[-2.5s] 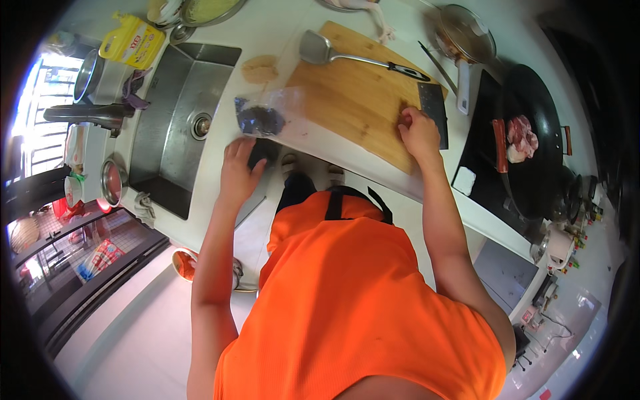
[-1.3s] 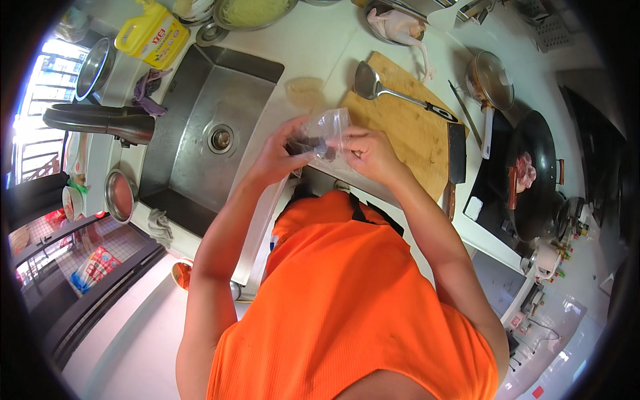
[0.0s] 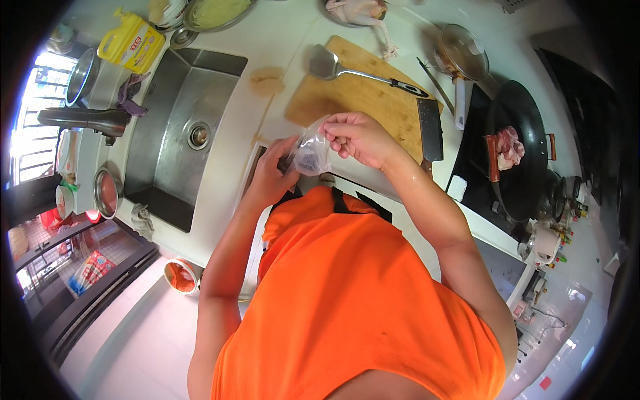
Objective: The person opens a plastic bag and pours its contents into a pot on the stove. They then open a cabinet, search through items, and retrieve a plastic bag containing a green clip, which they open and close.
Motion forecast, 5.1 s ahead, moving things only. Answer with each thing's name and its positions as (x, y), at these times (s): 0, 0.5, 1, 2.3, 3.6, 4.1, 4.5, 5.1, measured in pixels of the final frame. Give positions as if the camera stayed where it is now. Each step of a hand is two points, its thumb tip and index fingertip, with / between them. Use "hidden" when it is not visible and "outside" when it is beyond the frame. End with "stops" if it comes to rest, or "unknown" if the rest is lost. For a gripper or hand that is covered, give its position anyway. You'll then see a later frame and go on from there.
clear plastic bag of dark spices: (310, 152) (302, 139) (288, 136) (281, 141) (296, 98) (282, 100) (258, 99) (273, 103)
handful of dark spices: hidden hidden hidden hidden (319, 116) (311, 120) (304, 110) (313, 114)
left hand: (295, 171)/(295, 139) (274, 157)/(277, 130) (261, 146)/(275, 131) (261, 164)/(265, 143) (266, 112)/(280, 81) (254, 115)/(264, 84) (257, 122)/(231, 89) (295, 123)/(245, 89)
right hand: (328, 129)/(322, 132) (333, 129)/(326, 132) (314, 132)/(299, 140) (291, 152)/(290, 159) (306, 101)/(299, 105) (308, 105)/(294, 110) (304, 93)/(290, 99) (300, 90)/(304, 102)

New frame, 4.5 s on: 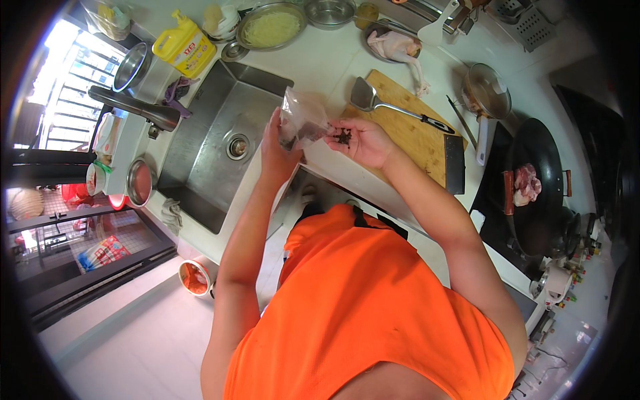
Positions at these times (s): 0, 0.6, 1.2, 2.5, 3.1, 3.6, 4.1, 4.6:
clear plastic bag of dark spices: (302, 121) (315, 126) (310, 126) (324, 135) (322, 138) (325, 142) (316, 147) (332, 147)
handful of dark spices: (343, 136) (351, 140) (349, 146) hidden (355, 143) (356, 146) (338, 147) (367, 159)
left hand: (299, 142)/(279, 108) (332, 148)/(290, 110) (322, 145)/(283, 108) (300, 127)/(300, 123) (301, 128)/(301, 125) (314, 131)/(313, 128) (314, 133)/(317, 131) (320, 132)/(322, 129)
right hand: (344, 121)/(332, 125) (341, 117)/(344, 129) (337, 128)/(344, 135) (353, 115)/(357, 119) (343, 125)/(351, 132) (345, 127)/(351, 135) (327, 127)/(334, 134) (379, 135)/(370, 146)

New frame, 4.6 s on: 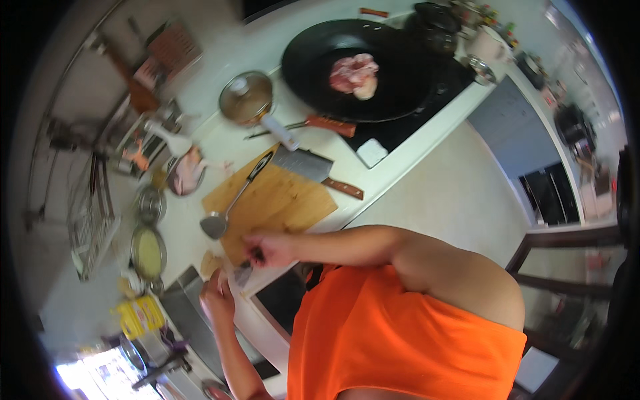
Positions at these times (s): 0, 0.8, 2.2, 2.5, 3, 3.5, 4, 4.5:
clear plastic bag of dark spices: (241, 273) (230, 282) (192, 225) stops
handful of dark spices: (258, 254) (303, 221) hidden hidden hidden hidden hidden hidden
left hand: (224, 280)/(223, 276) (209, 281)/(208, 278) (208, 363)/(199, 362) (205, 359)/(195, 371) (199, 353)/(195, 365) (229, 330)/(219, 328) (293, 240)/(289, 228) (376, 225)/(375, 215)
right hand: (242, 235)/(248, 247) (292, 208)/(299, 219) (189, 337)/(192, 335) (190, 335)/(192, 335) (207, 333)/(220, 334) (214, 275)/(222, 283) (338, 211)/(337, 219) (452, 219)/(453, 227)

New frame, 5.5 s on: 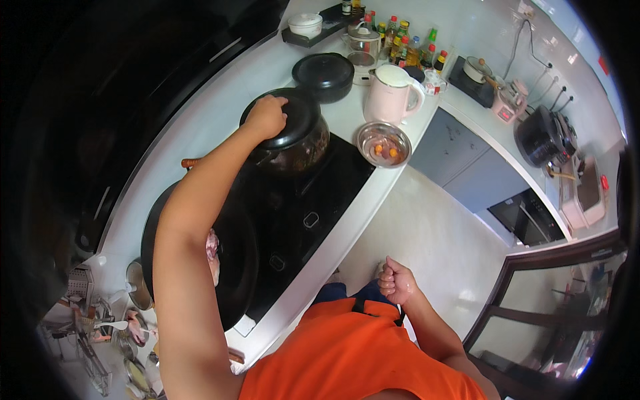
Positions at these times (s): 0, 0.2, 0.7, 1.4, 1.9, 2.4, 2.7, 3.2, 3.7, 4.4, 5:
handful of dark spices: hidden hidden (344, 92) hidden hidden (279, 123) (290, 137) hidden hidden hidden hidden
black pot lid: (280, 117) (281, 120) (256, 101) (242, 87) (249, 78) (253, 76) (262, 75) stops
left hand: (283, 115)/(284, 104) (278, 118)/(281, 110) (245, 94)/(242, 86) (229, 75)/(223, 69) (237, 63)/(230, 59) (243, 61)/(237, 58) (254, 60)/(248, 60) (251, 55)/(241, 60) stops
right hand: (388, 256)/(392, 272) (388, 218)/(395, 234) (330, 87)/(335, 93) (258, 125)/(260, 136) (266, 127)/(259, 134) (266, 115)/(254, 119) (283, 136)/(263, 140) (263, 105)/(256, 122) (263, 116)/(264, 132) (285, 133)/(264, 138) (280, 122)/(261, 122)

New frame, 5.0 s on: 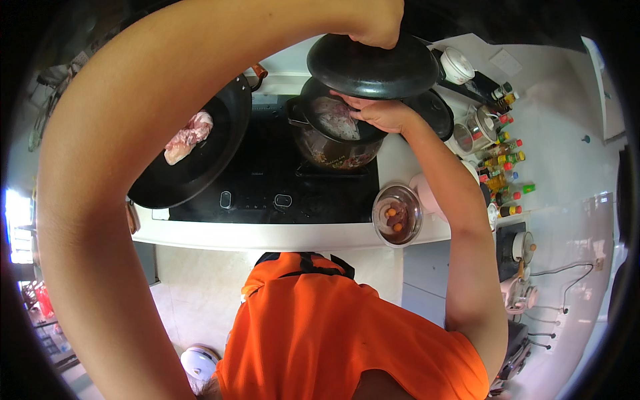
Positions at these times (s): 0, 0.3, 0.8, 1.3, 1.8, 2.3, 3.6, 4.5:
black pot lid: (373, 64) (371, 63) (370, 63) (366, 60) (366, 62) (367, 63) (360, 80) (345, 104)
left hand: (382, 34)/(371, 29) (379, 31)/(369, 27) (381, 32)/(371, 28) (381, 30)/(370, 24) (375, 35)/(366, 28) (377, 35)/(366, 30) (370, 47)/(368, 40) (345, 99)/(350, 90)
right hand: (347, 109)/(335, 92) (354, 119)/(335, 88) (346, 106)/(339, 91) (342, 111)/(341, 110) (364, 106)/(350, 83) (362, 117)/(349, 76) (362, 112)/(345, 90) (395, 254)/(395, 258)

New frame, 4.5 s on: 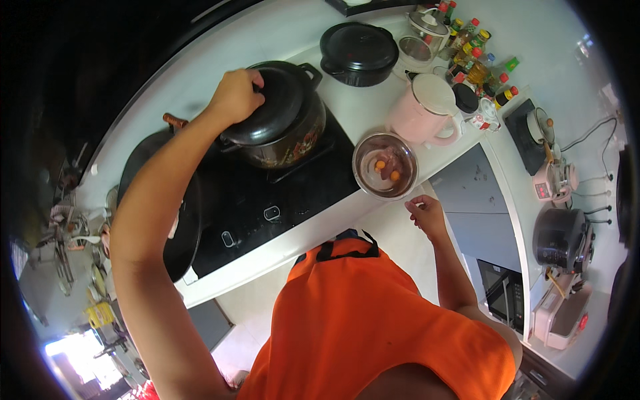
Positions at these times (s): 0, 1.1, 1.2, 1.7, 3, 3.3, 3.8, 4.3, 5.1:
steel bowl with giblets and yolks: (385, 165) (367, 127) (365, 120) stops
gray cabinet door: hidden hidden hidden hidden hidden hidden hidden (260, 261) (264, 275)
gray cabinet door: hidden hidden hidden hidden hidden hidden hidden (328, 235) (358, 244)
left hand: (258, 98)/(259, 85) (260, 98)/(260, 83) (264, 98)/(261, 81) (298, 258)/(293, 249) (313, 362)/(317, 360) (297, 368)/(303, 363) (248, 366)/(252, 361) (240, 339)/(242, 333) (258, 285)/(258, 282)
right hand: (405, 203)/(410, 205) (373, 150)/(373, 152) (371, 142)/(371, 144) (372, 156)/(366, 162) (220, 358)/(216, 352) (206, 343)/(206, 339) (256, 307)/(260, 298) (335, 267)/(341, 252) (372, 250)/(366, 246)

